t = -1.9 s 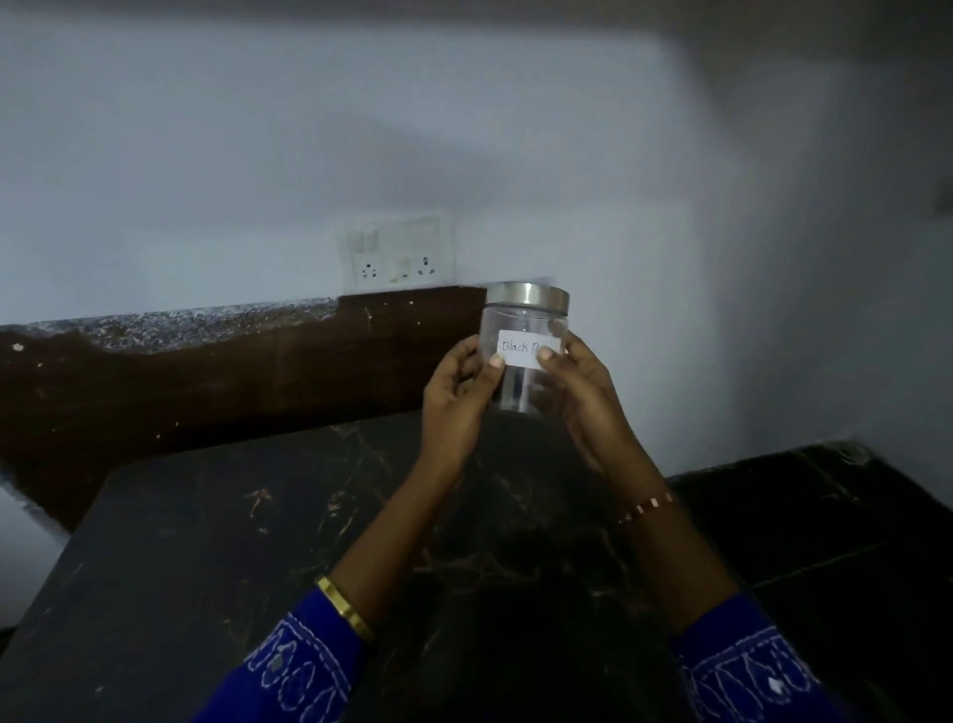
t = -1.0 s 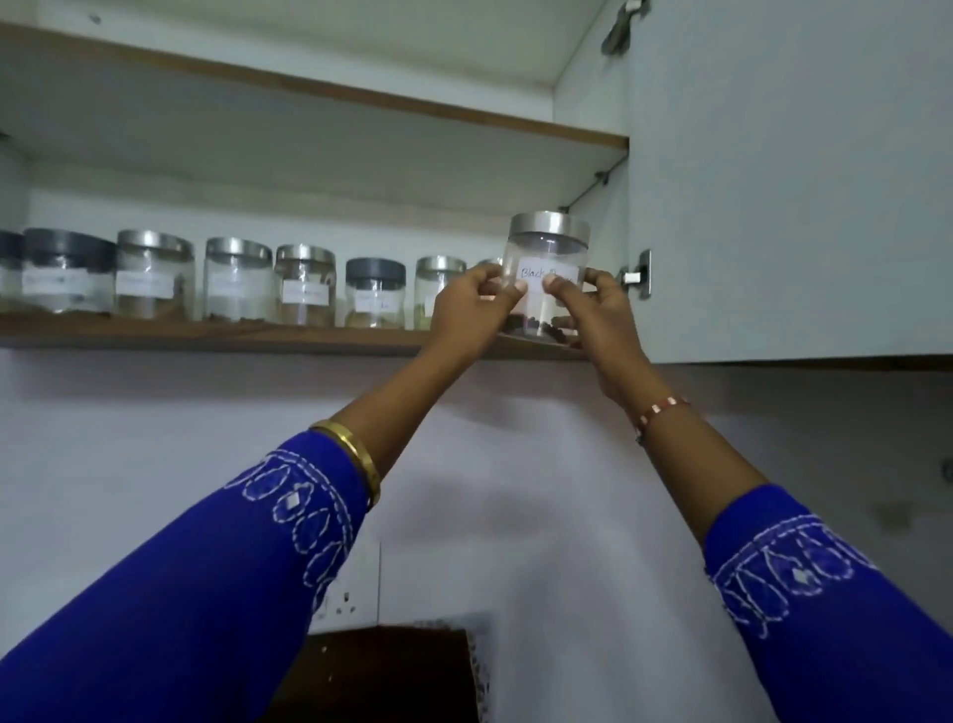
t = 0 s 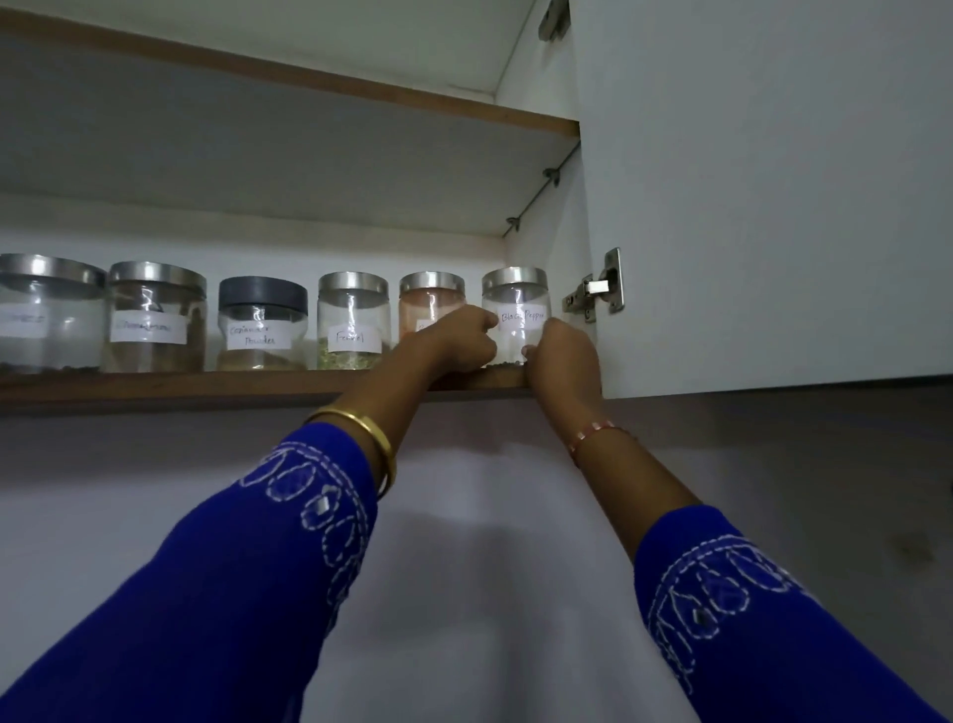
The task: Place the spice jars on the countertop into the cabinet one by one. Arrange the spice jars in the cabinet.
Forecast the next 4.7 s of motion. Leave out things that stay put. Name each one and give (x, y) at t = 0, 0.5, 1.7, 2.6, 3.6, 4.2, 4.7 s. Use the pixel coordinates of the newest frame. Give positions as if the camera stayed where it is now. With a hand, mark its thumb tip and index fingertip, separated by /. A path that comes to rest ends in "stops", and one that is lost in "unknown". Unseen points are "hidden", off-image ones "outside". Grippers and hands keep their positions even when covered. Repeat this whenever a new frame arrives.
steel-lid black pepper jar: (515, 316) (522, 320) (533, 328) stops
left hand: (483, 350)/(501, 341) (493, 351)/(504, 321) outside outside outside unknown
right hand: (537, 343)/(545, 335) (562, 344)/(553, 328) (92, 405)/(131, 376) outside outside unknown

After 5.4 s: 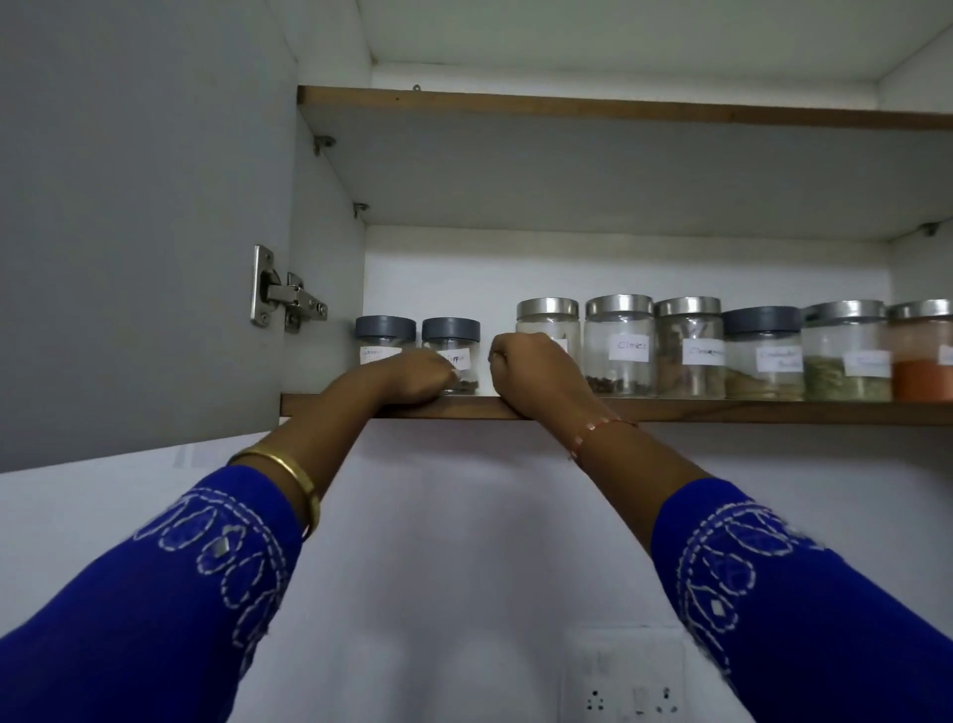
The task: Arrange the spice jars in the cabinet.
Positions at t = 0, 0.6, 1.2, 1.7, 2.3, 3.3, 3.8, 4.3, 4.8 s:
steel-lid brown spice jar: (548, 326) (551, 342) (545, 344) (536, 345) (529, 345) stops
steel-lid cloves jar: (619, 344) (617, 345) (606, 348) (598, 351) (568, 351) (582, 348) stops
left hand: (456, 378)/(451, 397) (568, 384)/(571, 380) (574, 392)/(569, 401) (568, 386)/(554, 382) (560, 389)/(544, 386) (599, 365)/(589, 393) (623, 379)/(598, 399) (618, 393)/(606, 393) (634, 400)/(609, 406)
right hand: (504, 352)/(496, 362) (633, 382)/(629, 356) (617, 381)/(612, 368) (601, 390)/(600, 393) (579, 397)/(586, 390) (655, 371)/(666, 408) (673, 379)/(658, 389) (672, 381)/(658, 398) (715, 391)/(687, 408)

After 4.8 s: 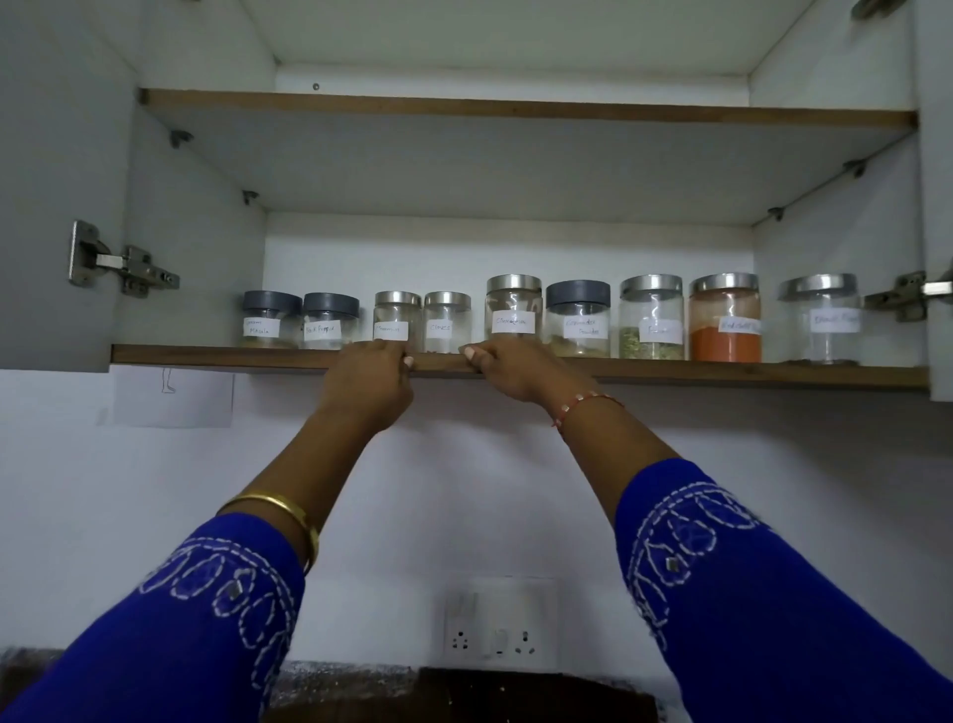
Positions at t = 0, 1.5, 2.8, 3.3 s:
grey-lid coriander powder jar: (578, 319) (556, 332) stops
left hand: (404, 352)/(398, 360) (541, 359)/(518, 361) (584, 371)/(579, 358) (587, 376)/(577, 361)
right hand: (469, 344)/(469, 363) (560, 367)/(559, 353) (640, 375)/(630, 364) (708, 394)/(712, 343)

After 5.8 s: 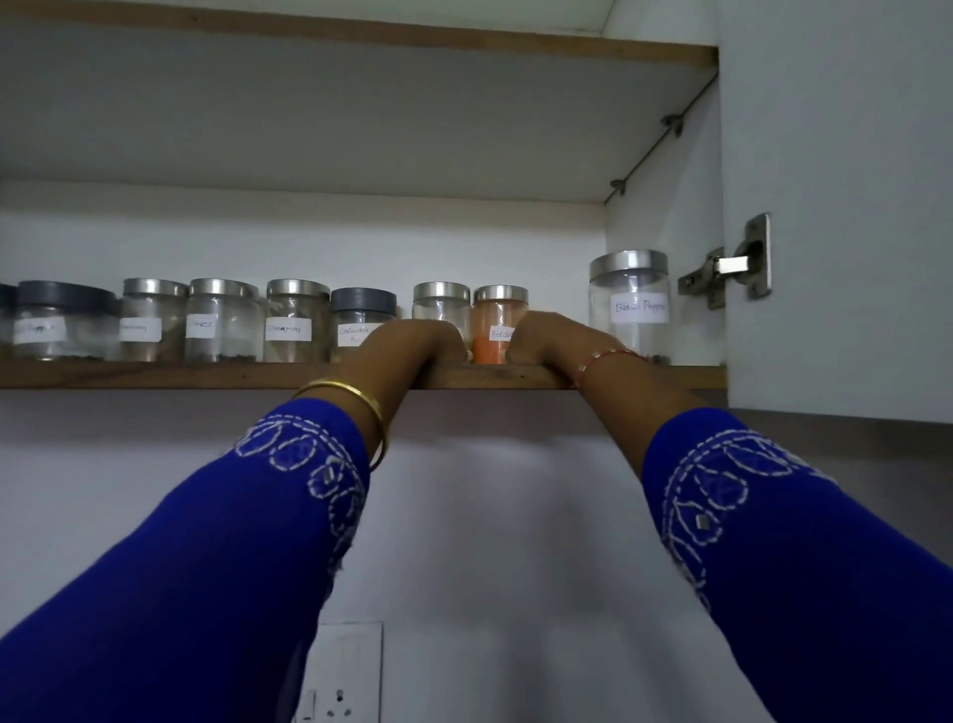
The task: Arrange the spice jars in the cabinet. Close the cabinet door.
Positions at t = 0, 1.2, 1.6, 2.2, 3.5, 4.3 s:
steel-lid black pepper jar: (631, 306) (616, 312) (588, 319) (583, 324) (543, 318) (543, 318)
left hand: (466, 355)/(448, 367) (607, 359)/(597, 372) unknown
right hand: (505, 355)/(513, 352) (626, 343)/(620, 332) (606, 350)/(600, 348) (600, 348)/(594, 344) (298, 450)/(343, 323) unknown

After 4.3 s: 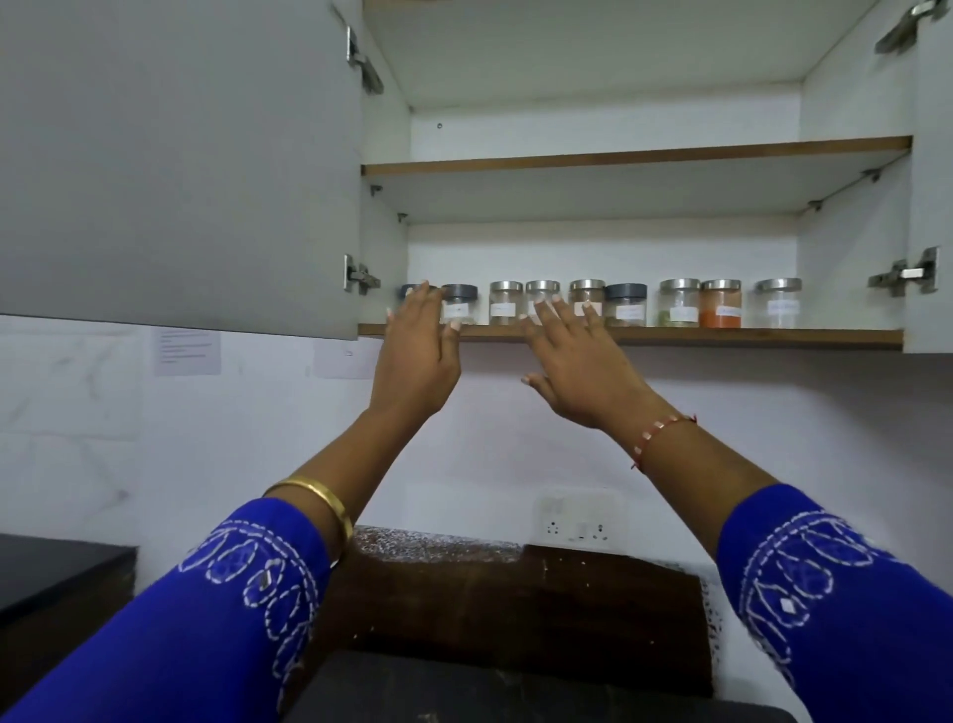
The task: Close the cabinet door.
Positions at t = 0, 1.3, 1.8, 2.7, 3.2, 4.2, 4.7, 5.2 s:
wooden cabinet door: (179, 164) (75, 59) (112, 74) (470, 145) (489, 214) (487, 256) (486, 267) (567, 238)
left hand: (449, 317)/(442, 284) outside/(8, 86) (70, 121)/(72, 81) (529, 275)/(521, 214) (559, 324)/(569, 272) (562, 345)/(579, 301) (569, 345)/(579, 302) (624, 332)/(625, 298)
right hand: (524, 367)/(526, 308) outside/(72, 195) (17, 268)/(115, 195) (537, 310)/(549, 278) (594, 325)/(592, 324) (595, 338)/(603, 343) (600, 334)/(605, 340) (744, 292)/(757, 288)

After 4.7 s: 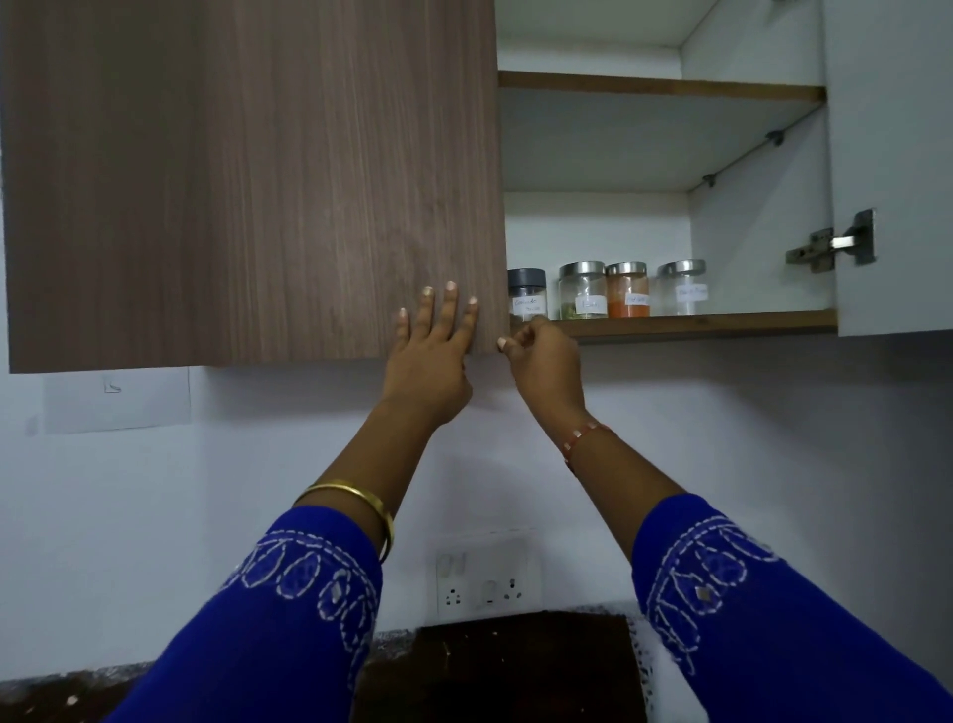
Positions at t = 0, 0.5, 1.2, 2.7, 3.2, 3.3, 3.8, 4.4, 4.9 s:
wooden cabinet door: (256, 179) (447, 53) stops
wooden cabinet door with sticker mark: (892, 164) (892, 164) (892, 164) outside (817, 52) (781, 78) (711, 121) (691, 161) (676, 224)
left hand: (458, 353)/(468, 285) (543, 328)/(537, 274) outside outside (866, 129)/(820, 25) (762, 168)/(713, 87) (569, 261)/(550, 207) (522, 328)/(508, 275) (516, 340)/(506, 285)
right hand: (503, 334)/(511, 342) (723, 253)/(731, 249) outside outside (793, 314)/(855, 214) (709, 335)/(767, 239) (606, 373)/(604, 297) (580, 372)/(562, 317) (574, 372)/(559, 318)

